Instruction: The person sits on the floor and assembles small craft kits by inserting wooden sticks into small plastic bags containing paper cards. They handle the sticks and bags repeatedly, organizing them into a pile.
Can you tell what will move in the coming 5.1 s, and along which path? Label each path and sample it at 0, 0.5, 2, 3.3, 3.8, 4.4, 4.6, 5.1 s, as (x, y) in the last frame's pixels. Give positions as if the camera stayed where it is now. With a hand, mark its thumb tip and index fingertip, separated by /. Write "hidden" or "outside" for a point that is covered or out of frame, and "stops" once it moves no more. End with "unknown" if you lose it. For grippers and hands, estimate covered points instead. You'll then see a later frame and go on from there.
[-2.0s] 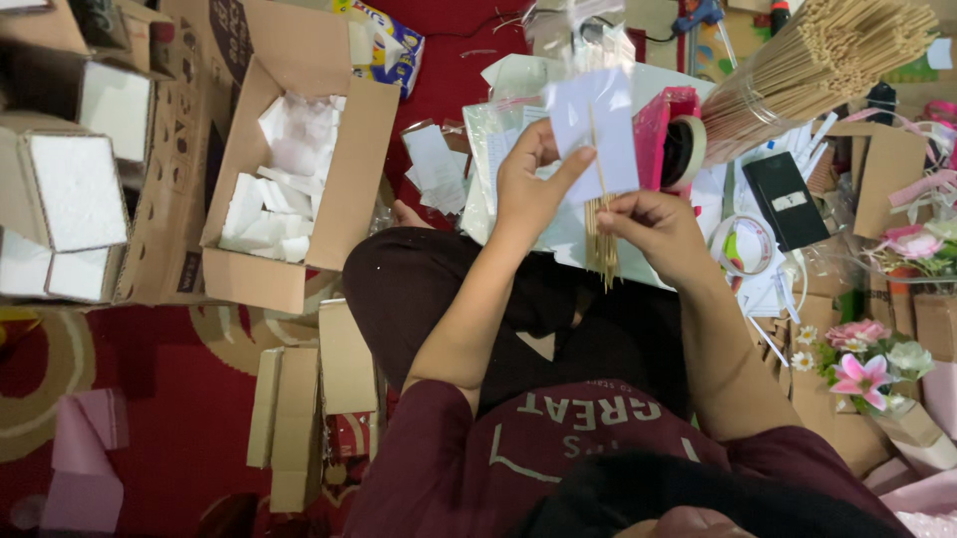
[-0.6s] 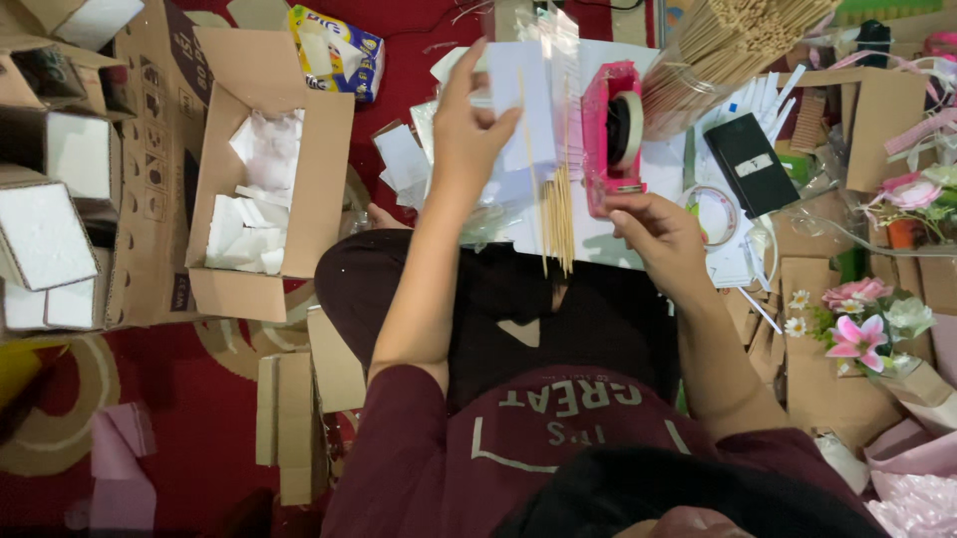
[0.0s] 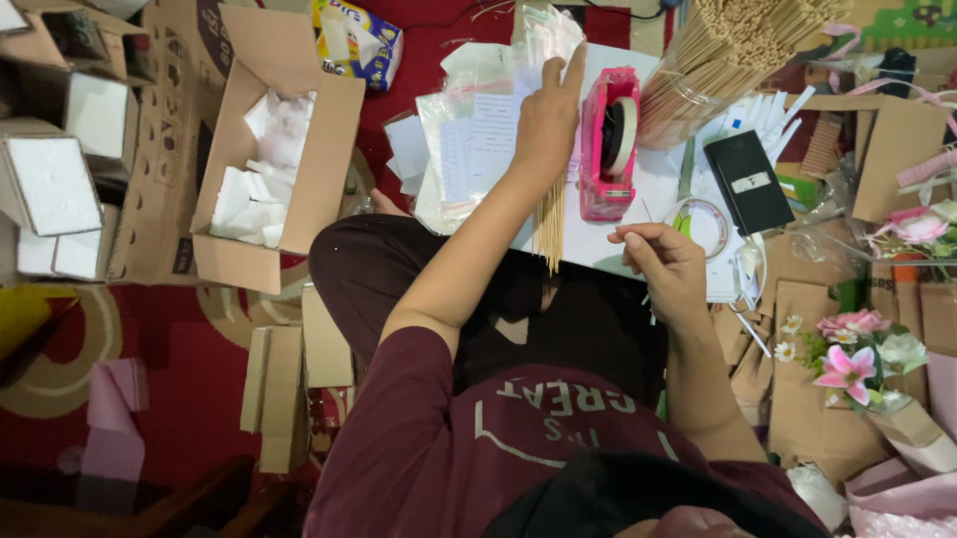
white card in clear plastic bag: (547, 82) (536, 112) hidden hidden hidden hidden hidden hidden
printed card in clear plastic bag: hidden (477, 138) (442, 97) (439, 105) (467, 113) (511, 124) (502, 123) (561, 147)
wooden stick: hidden hidden hidden (482, 171) (498, 179) (525, 185) (510, 185) (556, 206)
left hand: (552, 105)/(579, 47) (488, 129)/(463, 124) (435, 108)/(439, 92) (453, 129)/(441, 109) (483, 150)/(464, 117) (523, 177)/(519, 163) (517, 168)/(514, 162) (566, 187)/(561, 183)
right hand: (629, 235)/(620, 231) (706, 160)/(711, 167) (773, 31)/(794, 13) (485, 185)/(490, 166) (514, 185)/(511, 176) (537, 196)/(537, 190) (545, 202)/(551, 188) (613, 172)/(616, 177)

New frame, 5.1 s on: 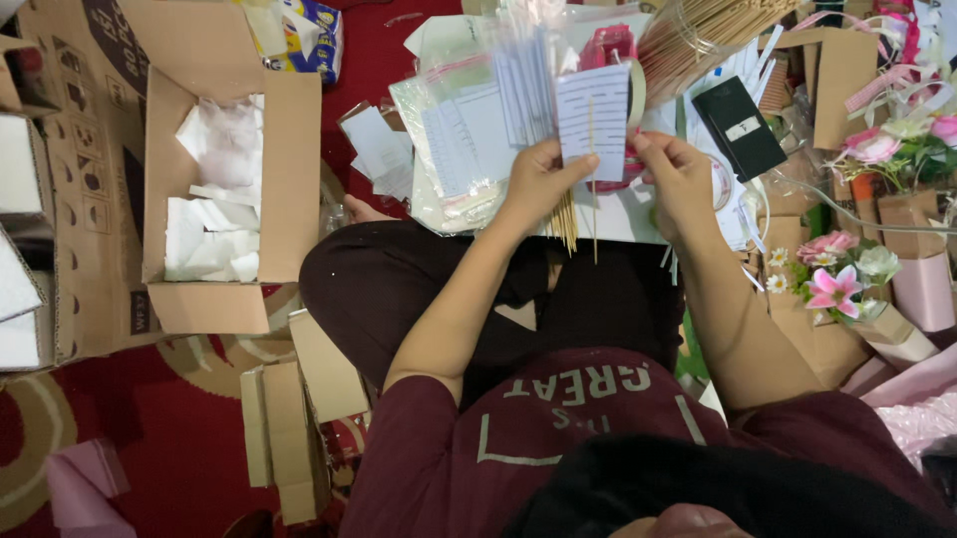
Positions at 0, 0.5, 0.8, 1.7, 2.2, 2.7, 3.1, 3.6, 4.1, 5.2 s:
printed card in clear plastic bag: (592, 115) (595, 117) (592, 119) (591, 117) (590, 118) (591, 116) (556, 93) (560, 99) (558, 102) (585, 115)
wooden stick: (594, 179) (597, 178) (595, 178) (594, 178) (591, 181) (583, 183) (562, 165) (569, 181) (568, 186) (579, 178)
left hand: (603, 157)/(594, 153) (608, 156)/(599, 156) (602, 154)/(595, 152) (601, 152)/(595, 148) (599, 154)/(593, 151) (597, 158)/(589, 151) (561, 143)/(560, 131) (568, 155)/(563, 158) (568, 157)/(567, 150) (583, 162)/(567, 175)
right hand: (635, 134)/(636, 139) (628, 133)/(632, 137) (635, 131)/(640, 137) (629, 166)/(630, 166) (626, 165)/(631, 175) (630, 174)/(634, 173) (659, 160)/(655, 155) (608, 115)/(570, 112) (595, 110)/(562, 103) (567, 126)/(610, 61)

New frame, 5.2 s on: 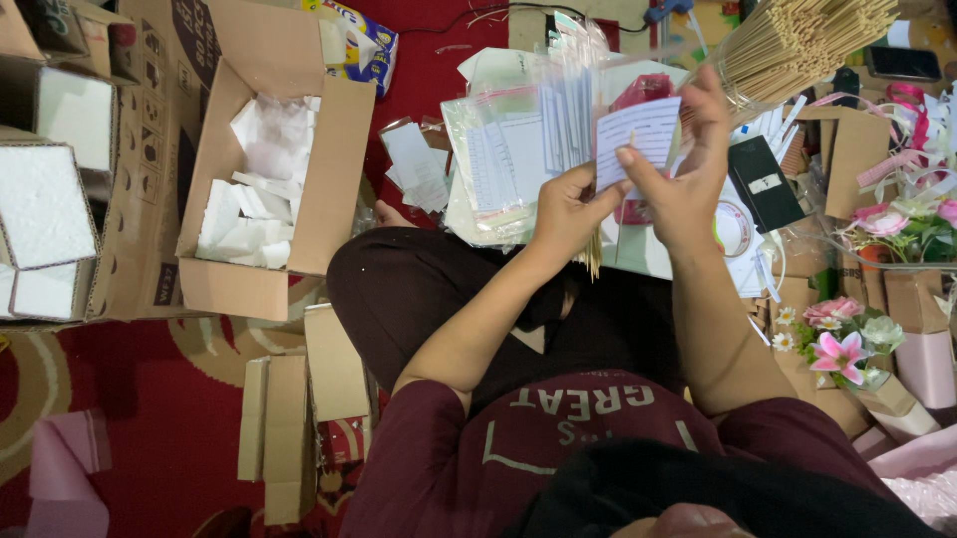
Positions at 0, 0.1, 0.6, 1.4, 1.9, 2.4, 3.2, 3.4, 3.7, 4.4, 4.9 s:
printed card in clear plastic bag: (637, 140) (641, 140) (653, 152) (650, 147) (659, 158) (645, 154) (640, 154) (638, 156) (609, 126) (554, 84) (540, 89)
wooden stick: (624, 197) (627, 200) (633, 209) (629, 208) (629, 215) (623, 211) (621, 211) (620, 213) (606, 187) (565, 156) (557, 158)
left hand: (627, 184)/(610, 195) (628, 186)/(620, 187) (637, 197)/(636, 190) (643, 187)/(636, 184) (643, 193)/(642, 187) (632, 190)/(636, 177) (633, 191)/(638, 173) (633, 187)/(635, 172) (612, 163)/(606, 156) (570, 151)/(565, 124) (553, 141)/(557, 122)
right hand: (623, 147)/(670, 93) (628, 146)/(644, 116) (645, 145)/(641, 132) (696, 169)/(699, 170) (666, 171)/(665, 175) (679, 177)/(681, 177) (663, 202)/(666, 210) (661, 209)/(663, 211) (695, 202)/(694, 200) (612, 139)/(579, 130) (590, 138)/(560, 126)

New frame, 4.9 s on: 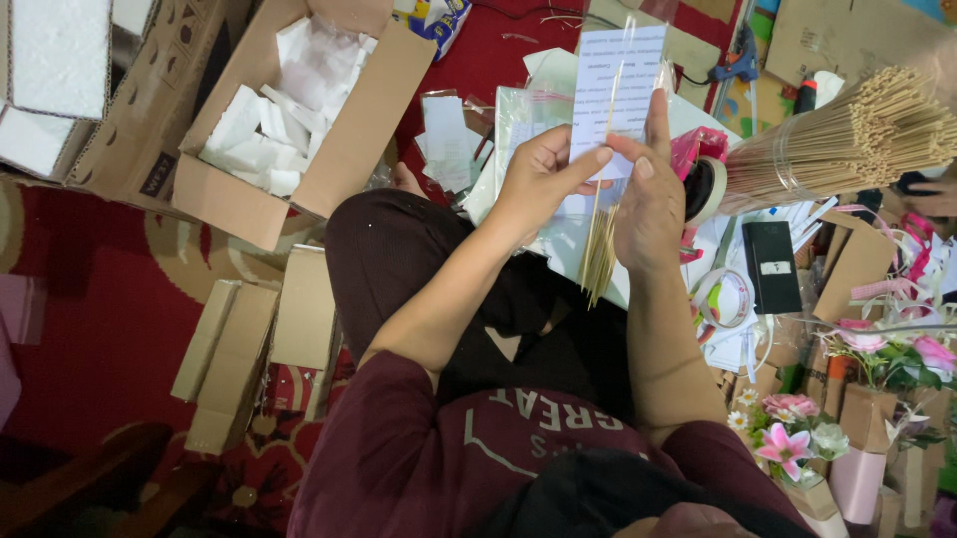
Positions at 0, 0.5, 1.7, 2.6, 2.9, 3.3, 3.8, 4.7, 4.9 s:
printed card in clear plastic bag: (618, 96) (638, 124) (670, 146) (659, 131) stops
wooden stick: (601, 172) (608, 185) (623, 245) hidden hidden hidden hidden hidden hidden
small white lap table: (636, 203) (636, 203) (636, 203) (636, 203) (636, 203) (636, 203) (636, 181) stops
left hand: (604, 153)/(612, 137) (615, 173)/(609, 178) (653, 184)/(669, 130) (492, 141)/(483, 160) (494, 142)/(505, 163) (488, 153)/(503, 173) (485, 156)/(487, 160) (428, 172)/(479, 207) (421, 172)/(498, 203)
right hand: (641, 162)/(616, 141) (649, 168)/(685, 127) (822, 312)/(823, 302) (794, 341)/(800, 325) (793, 330)/(809, 319) (796, 314)/(824, 303) (804, 280)/(832, 269) (812, 284)/(827, 268) (811, 290)/(829, 275)

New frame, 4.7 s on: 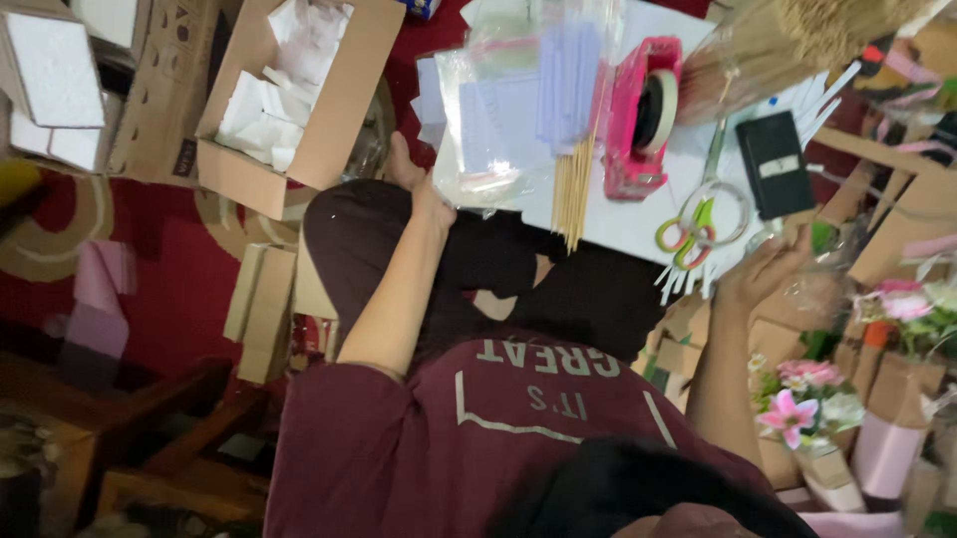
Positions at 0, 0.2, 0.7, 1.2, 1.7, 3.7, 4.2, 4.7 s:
pale lavender card in clear plastic bag: hidden hidden hidden (482, 121) (453, 125) (498, 132) (490, 138) (495, 133)
small white lap table: (616, 138) (616, 135) (605, 119) (599, 136) (594, 149) stops
left hand: (393, 137)/(453, 169) (395, 137)/(475, 163) (417, 131)/(475, 133) (406, 168)/(435, 159) (502, 160)/(471, 150) (485, 162)/(490, 139) (479, 168)/(485, 146) (462, 151)/(478, 147)
right hand: (779, 244)/(807, 226) (780, 250)/(810, 233) (768, 231)/(801, 213) (765, 236)/(795, 217) (693, 170)/(699, 168) (855, 139)/(844, 65) unknown

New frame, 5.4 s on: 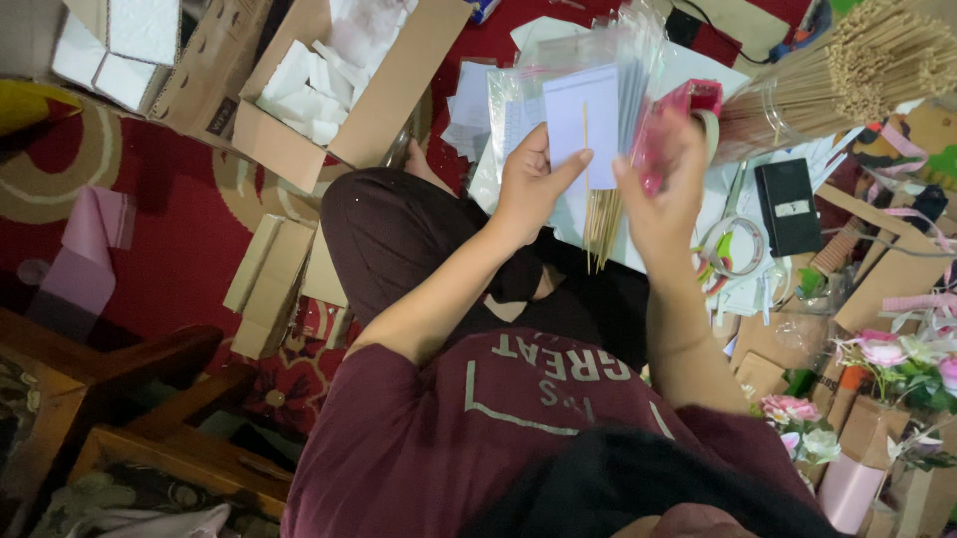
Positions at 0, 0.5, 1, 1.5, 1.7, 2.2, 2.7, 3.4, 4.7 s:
pale lavender card in clear plastic bag: (582, 121) (587, 141) (587, 156) (610, 155) (609, 159) (616, 161) (672, 150) (664, 152) (646, 138)
wooden stick: (588, 182) (593, 199) (591, 209) (604, 209) (602, 211) (612, 216) (654, 204) (649, 206) (629, 193)
left hand: (588, 149)/(584, 132) (589, 170)/(569, 121) (589, 154)/(568, 119) (612, 197)/(607, 196) (607, 201)/(603, 201) (616, 199)/(613, 196) (661, 189)/(661, 188) (654, 190)/(656, 189) (633, 181)/(634, 179)
right hand: (617, 156)/(671, 112) (594, 210)/(593, 209) (593, 222)/(592, 227) (603, 221)/(604, 223) (600, 223)/(602, 224) (698, 209)/(708, 204) (698, 181)/(696, 187) (691, 192)/(696, 184) (700, 221)/(708, 220)

